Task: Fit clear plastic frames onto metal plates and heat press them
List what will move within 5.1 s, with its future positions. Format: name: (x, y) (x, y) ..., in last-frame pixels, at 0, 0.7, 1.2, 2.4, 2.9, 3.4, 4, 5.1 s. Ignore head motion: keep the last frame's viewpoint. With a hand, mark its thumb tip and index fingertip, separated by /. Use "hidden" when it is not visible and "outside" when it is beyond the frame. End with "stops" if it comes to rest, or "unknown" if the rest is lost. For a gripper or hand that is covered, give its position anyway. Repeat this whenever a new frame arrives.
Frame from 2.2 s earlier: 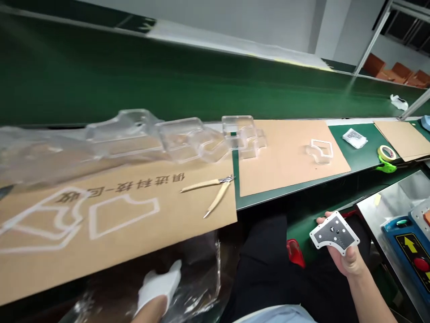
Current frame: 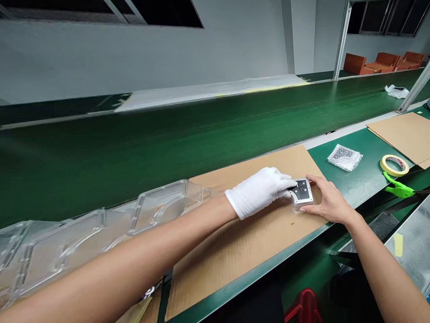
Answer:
left hand: (296, 193)/(293, 193) (293, 191)/(291, 193) (292, 194)/(294, 189) (316, 185)/(312, 183) outside unknown
right hand: (301, 211)/(304, 177) (301, 211)/(305, 178) (302, 208)/(305, 177) (350, 272)/(343, 246) outside outside outside outside

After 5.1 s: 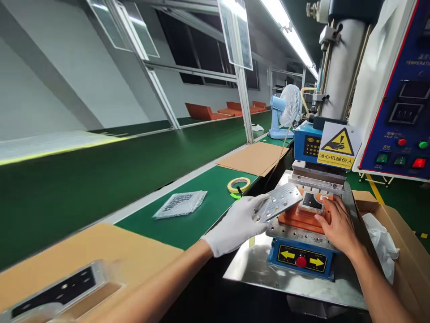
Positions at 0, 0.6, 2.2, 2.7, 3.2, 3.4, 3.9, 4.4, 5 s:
black and silver metal plate: (57, 292) (57, 292) (57, 292) (57, 292) (50, 305) (137, 305) (267, 265) (315, 198) (312, 201)
clear plastic frame: (65, 301) (65, 301) (65, 301) (65, 301) (59, 315) (140, 316) (269, 275) (315, 205) (312, 207)
black metal plate in clear frame: (311, 202) (311, 219) (109, 230) (26, 226) stops
perforated steel cover plate: (277, 203) (260, 230) (261, 231) (261, 231) (261, 231) (261, 231) (261, 231) (261, 243) (266, 236)
left hand: (270, 223)/(270, 197) (269, 241)/(252, 231) outside outside unknown
right hand: (320, 215)/(323, 200) (315, 233)/(319, 216) outside/(136, 292) outside/(90, 271) (65, 315)/(95, 257) (151, 314)/(160, 256) (265, 314)/(274, 274) (316, 213)/(315, 200) (319, 214)/(317, 202)

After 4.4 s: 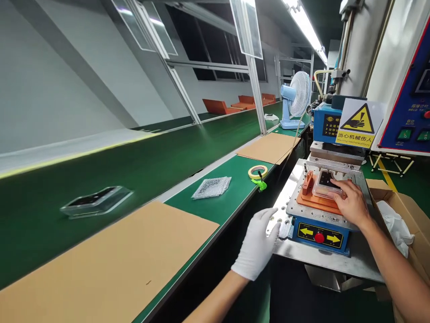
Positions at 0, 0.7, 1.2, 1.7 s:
left hand: (278, 223)/(280, 210) (289, 228)/(290, 219) (290, 223)/(288, 220) (291, 214)/(284, 205)
right hand: (331, 194)/(330, 183) (334, 196)/(332, 185) (363, 217)/(363, 209) (344, 203)/(351, 191)

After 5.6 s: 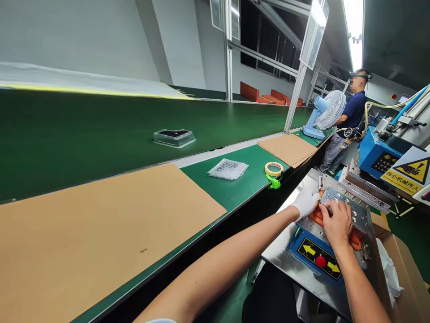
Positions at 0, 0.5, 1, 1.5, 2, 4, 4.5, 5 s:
left hand: (318, 194)/(316, 203) (316, 208)/(314, 210) (326, 189)/(323, 191) (325, 187)/(321, 193) (319, 198)/(328, 196) unknown

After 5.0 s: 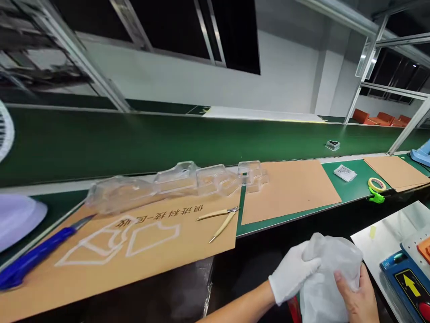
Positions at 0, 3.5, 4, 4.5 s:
white foam bag: (329, 276) hidden (343, 151) (343, 151)

